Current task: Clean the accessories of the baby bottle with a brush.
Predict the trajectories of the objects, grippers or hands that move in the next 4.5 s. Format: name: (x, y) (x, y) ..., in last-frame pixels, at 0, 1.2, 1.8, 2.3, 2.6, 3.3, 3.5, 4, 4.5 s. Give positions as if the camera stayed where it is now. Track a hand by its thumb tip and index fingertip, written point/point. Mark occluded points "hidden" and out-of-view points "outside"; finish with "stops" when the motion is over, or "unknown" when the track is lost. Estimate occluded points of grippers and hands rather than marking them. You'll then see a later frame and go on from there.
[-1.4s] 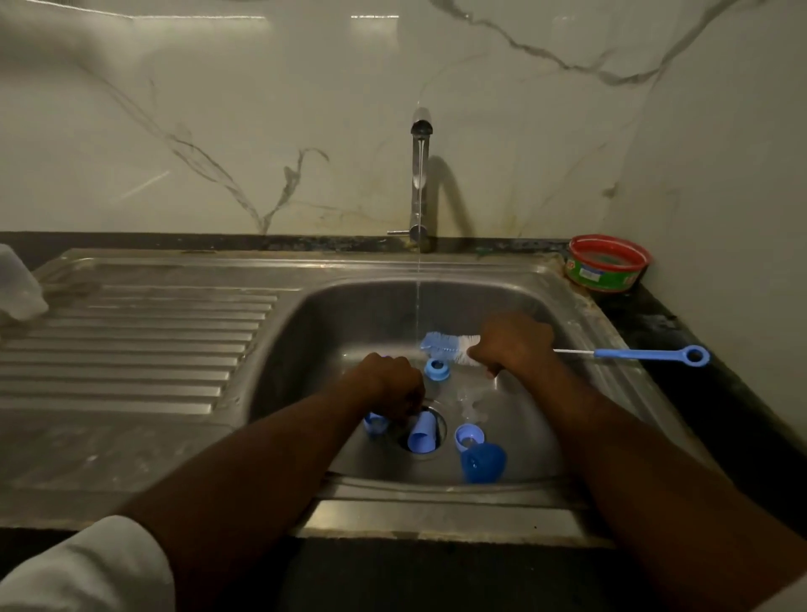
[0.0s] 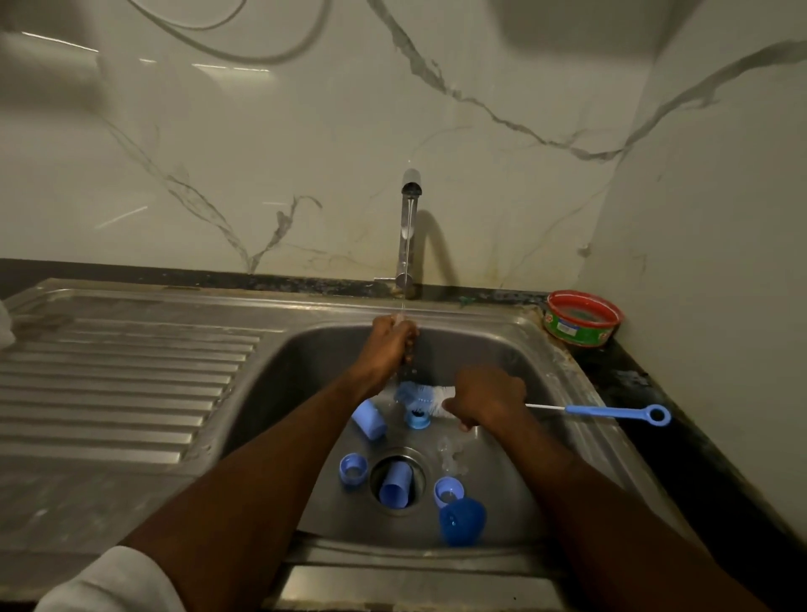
blue and white bottle brush: (531, 406) (519, 383) (528, 388) (526, 371) (521, 382) (518, 376) (513, 396) (514, 385) (519, 377)
clear silicone bottle nipple: (401, 324) (402, 323) (395, 329) (409, 327) (397, 327) (418, 319) (404, 326) hidden hidden
left hand: (410, 318)/(413, 333) (408, 324)/(399, 320) (403, 326)/(373, 313) (419, 332)/(397, 309) (409, 332)/(390, 309) (412, 317)/(422, 317) (398, 318)/(408, 311) (413, 330)/(424, 322) (415, 326)/(428, 318)
right hand: (453, 399)/(460, 387) (450, 340)/(460, 322) (452, 353)/(457, 330) (451, 341)/(465, 315) (445, 352)/(457, 325) (448, 322)/(466, 306) (438, 339)/(456, 322) (438, 338)/(455, 322) (436, 325)/(453, 312)

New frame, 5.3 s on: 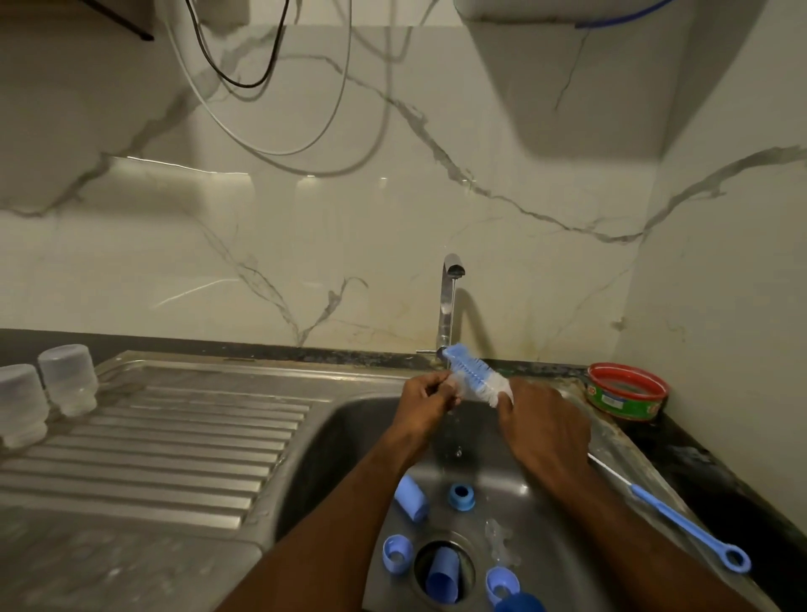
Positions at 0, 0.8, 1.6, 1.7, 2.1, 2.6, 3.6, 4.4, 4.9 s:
blue and white bottle brush: (590, 457) (581, 458) (581, 446) (585, 446) (582, 444) (564, 444) (566, 448) (604, 455) (618, 443)
clear silicone bottle nipple: (453, 385) (426, 386) hidden hidden hidden (465, 389) hidden (450, 395) (443, 396)
left hand: (456, 381)/(463, 379) (432, 392)/(404, 368) (462, 402)/(451, 370) (464, 404)/(458, 375) (465, 401)/(458, 377) (461, 386)/(470, 386) (459, 398)/(462, 388) (446, 385)/(447, 386) (455, 407)/(439, 386)
right hand: (495, 393)/(510, 381) (493, 392)/(509, 379) (492, 411)/(504, 392) (496, 409)/(512, 393) (497, 408)/(509, 397) (485, 388)/(500, 372) (485, 408)/(498, 387) (519, 406)/(528, 395) (522, 393)/(534, 378)

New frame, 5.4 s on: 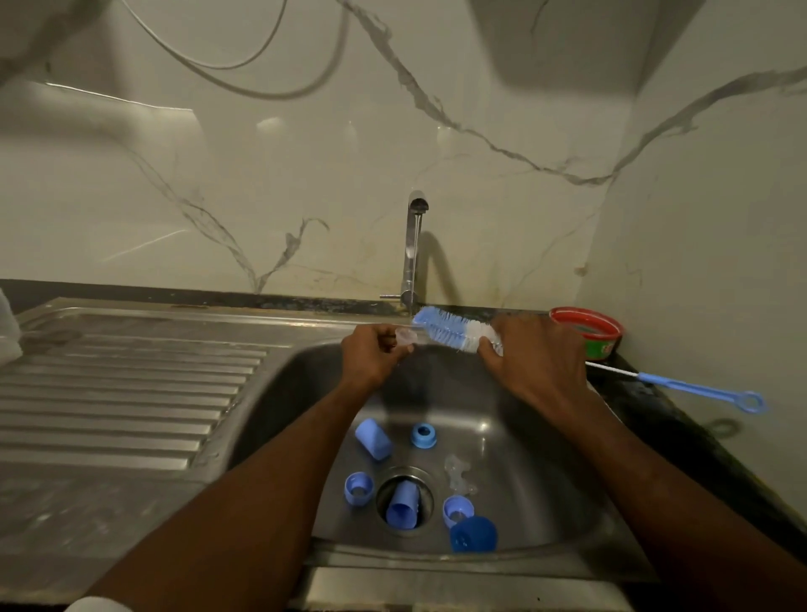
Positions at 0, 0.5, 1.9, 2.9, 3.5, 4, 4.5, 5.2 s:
blue and white bottle brush: (588, 363) (555, 337) (567, 358) (564, 383) (564, 357) (563, 352) (582, 394) (570, 393)
clear silicone bottle nipple: (407, 336) (389, 364) hidden hidden hidden hidden hidden hidden
left hand: (409, 346)/(401, 331) (393, 377)/(398, 360) (407, 371)/(417, 355) (403, 362)/(407, 347) (405, 359)/(409, 343) (408, 361)/(412, 338) (415, 361)/(422, 339) (416, 351)/(418, 329)
right hand: (478, 332)/(493, 322) (471, 376)/(467, 357) (460, 386)/(450, 333) (451, 360)/(460, 369) (457, 360)/(463, 351) (460, 383)/(448, 326) (467, 354)/(476, 368) (468, 351)/(475, 370)

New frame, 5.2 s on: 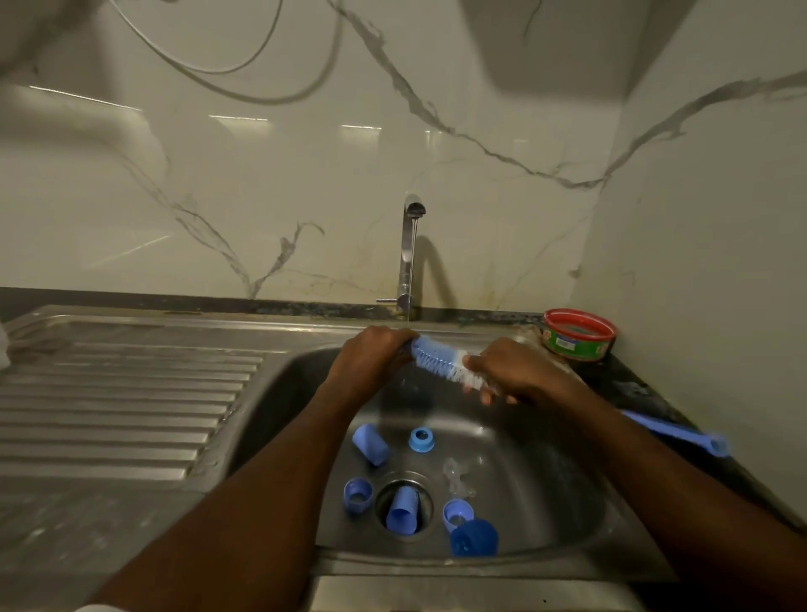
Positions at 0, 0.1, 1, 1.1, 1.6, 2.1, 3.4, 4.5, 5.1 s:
blue and white bottle brush: (567, 395) (566, 369) (564, 357) (565, 352) (564, 359) (581, 374) (589, 388) (583, 394) (579, 396)
clear silicone bottle nipple: hidden hidden hidden hidden hidden hidden (400, 363) (398, 349) (395, 398)
left hand: (414, 355)/(415, 333) (411, 358)/(412, 338) (405, 361)/(412, 341) (408, 363)/(414, 343) (406, 363)/(412, 343) (418, 367)/(425, 347) (401, 372)/(400, 347) (406, 353)/(391, 337) (396, 402)/(396, 385)
right hand: (466, 354)/(473, 373) (453, 361)/(467, 331) (457, 361)/(459, 338) (457, 348)/(467, 348) (459, 384)/(446, 340) (464, 362)/(480, 341) (477, 376)/(486, 380) (473, 385)/(481, 389) (465, 388)/(475, 388)

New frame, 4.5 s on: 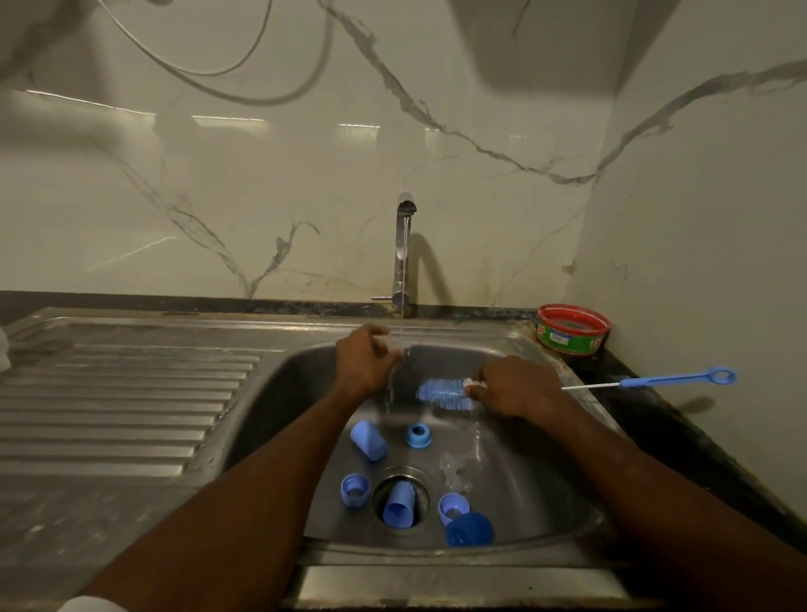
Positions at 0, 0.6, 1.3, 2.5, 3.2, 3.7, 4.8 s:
blue and white bottle brush: (575, 387) (571, 390) (559, 404) (261, 381) (160, 400) (228, 395) (558, 430)
clear silicone bottle nipple: (393, 346) (390, 395) hidden hidden hidden hidden outside
left hand: (401, 350)/(386, 334) (392, 398)/(392, 382) (362, 420)/(344, 395) outside outside outside (397, 447)/(412, 428)
right hand: (467, 381)/(475, 384) (459, 383)/(469, 383) (455, 379)/(461, 368) (93, 351)/(122, 355) outside/(31, 384) (84, 367)/(112, 366) (477, 423)/(477, 413)

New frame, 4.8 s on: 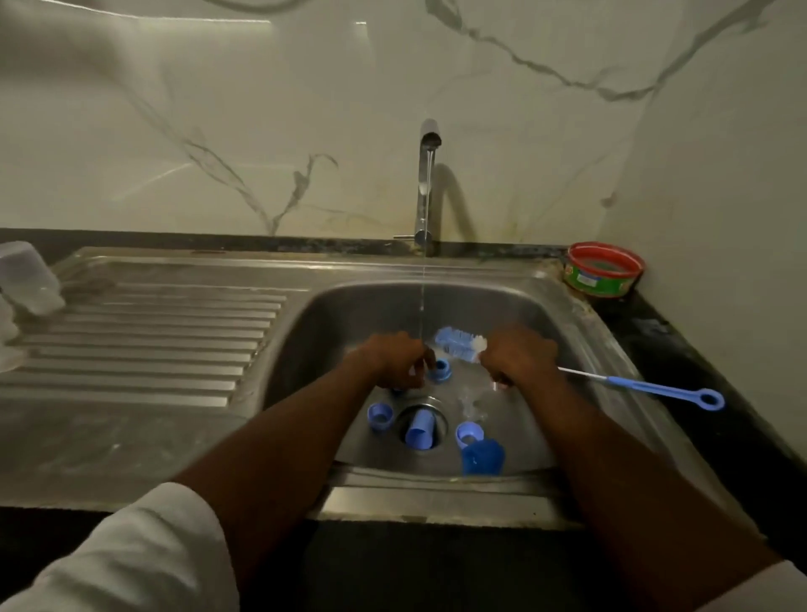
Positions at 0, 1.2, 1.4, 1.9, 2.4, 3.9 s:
blue and white bottle brush: (575, 372) (572, 376) (572, 373) (563, 391) (568, 368) (600, 341)
clear silicone bottle nipple: (469, 395) (423, 307) (419, 302) (427, 316) (414, 334) (418, 302)
left hand: (419, 381)/(432, 365) (436, 319)/(429, 308) (431, 312)/(423, 302) (432, 318)/(426, 311) (415, 337)/(407, 320) (418, 305)/(410, 292)
right hand: (496, 363)/(497, 353) (491, 353)/(493, 343) (488, 346)/(493, 337) (490, 337)/(501, 324) (496, 330)/(496, 321) (492, 299)/(496, 279)

